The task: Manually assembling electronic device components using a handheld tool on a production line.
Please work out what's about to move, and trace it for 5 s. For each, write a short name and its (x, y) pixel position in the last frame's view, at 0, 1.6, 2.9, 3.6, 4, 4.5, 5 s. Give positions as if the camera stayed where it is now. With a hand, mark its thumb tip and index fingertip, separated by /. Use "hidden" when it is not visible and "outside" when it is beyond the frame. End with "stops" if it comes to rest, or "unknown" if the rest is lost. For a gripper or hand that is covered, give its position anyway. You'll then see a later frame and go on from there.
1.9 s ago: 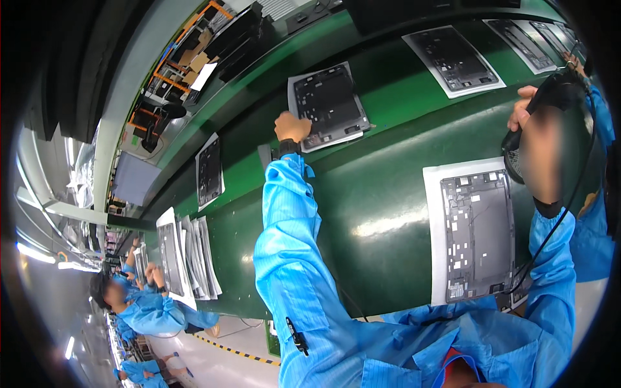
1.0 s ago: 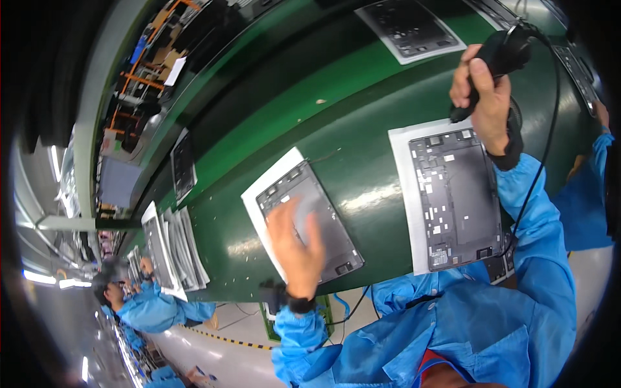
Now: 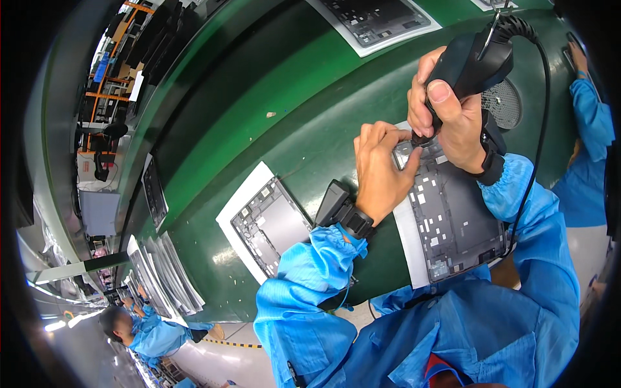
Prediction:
black corded electric screwdriver: (466, 70) (453, 74) (458, 79) (497, 29) (565, 54) stops
gray tablet chassis on white sheet: (452, 208) (452, 208) (452, 208) (452, 208) (455, 201) (445, 176) (435, 161)
gray tablet chassis on white sheet: (374, 17) (374, 17) (374, 17) (374, 17) (374, 17) (318, 34) (310, 39)
left hand: (417, 152)/(406, 137) (419, 150)/(408, 140) (418, 150)/(409, 139) (416, 160)/(412, 147) (322, 81)/(317, 80) (282, 67)/(275, 64) (284, 62)/(270, 63)
right hand: (428, 81)/(418, 78) (414, 91)/(407, 87) (399, 92)/(412, 103) (499, 73)/(486, 40) (476, 268)/(476, 230) (476, 239)/(461, 218) (474, 221)/(456, 199)

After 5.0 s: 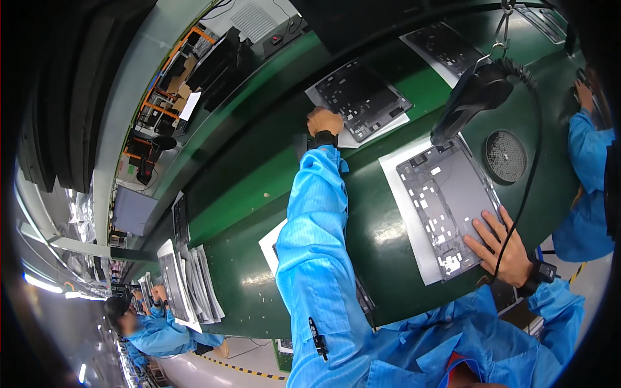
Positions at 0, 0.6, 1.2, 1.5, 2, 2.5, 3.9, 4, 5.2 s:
black corded electric screwdriver: (473, 99) (473, 99) (473, 99) (471, 76) (554, 113) (553, 119) (505, 133) stops
gray tablet chassis on white sheet: (452, 207) (416, 163) (355, 102) stops
gray tablet chassis on white sheet: (361, 99) (306, 109) (375, 220) (449, 231) (468, 232) (470, 242) stops
left hand: (336, 114)/(323, 113) (279, 123)/(283, 118) (336, 239)/(330, 223) (417, 251)/(402, 229) (437, 188)/(433, 177) (440, 198)/(440, 187) (446, 198)/(444, 185) stops
right hand: (485, 260)/(469, 240) (449, 205)/(430, 183) (468, 200)/(493, 189) (487, 99)/(486, 68) (554, 108)/(547, 100) (541, 107)/(536, 111) (461, 139)/(459, 149) (461, 139)/(458, 149) (459, 148)/(456, 135)

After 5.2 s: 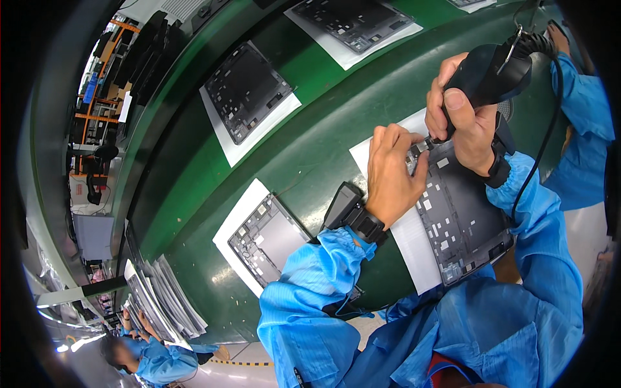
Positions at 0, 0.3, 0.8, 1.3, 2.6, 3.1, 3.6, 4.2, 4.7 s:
black corded electric screwdriver: (482, 81) (481, 81) (479, 81) (554, 68) (556, 85) (555, 82) (519, 73) (466, 79) (464, 83)
right hand: (446, 91)/(436, 74) (444, 93)/(436, 78) (443, 92)/(440, 83) (538, 55)/(523, 59) (543, 67)/(532, 75) (543, 67)/(530, 72) (497, 76)/(472, 57) (426, 91)/(417, 82) (420, 101)/(413, 88)

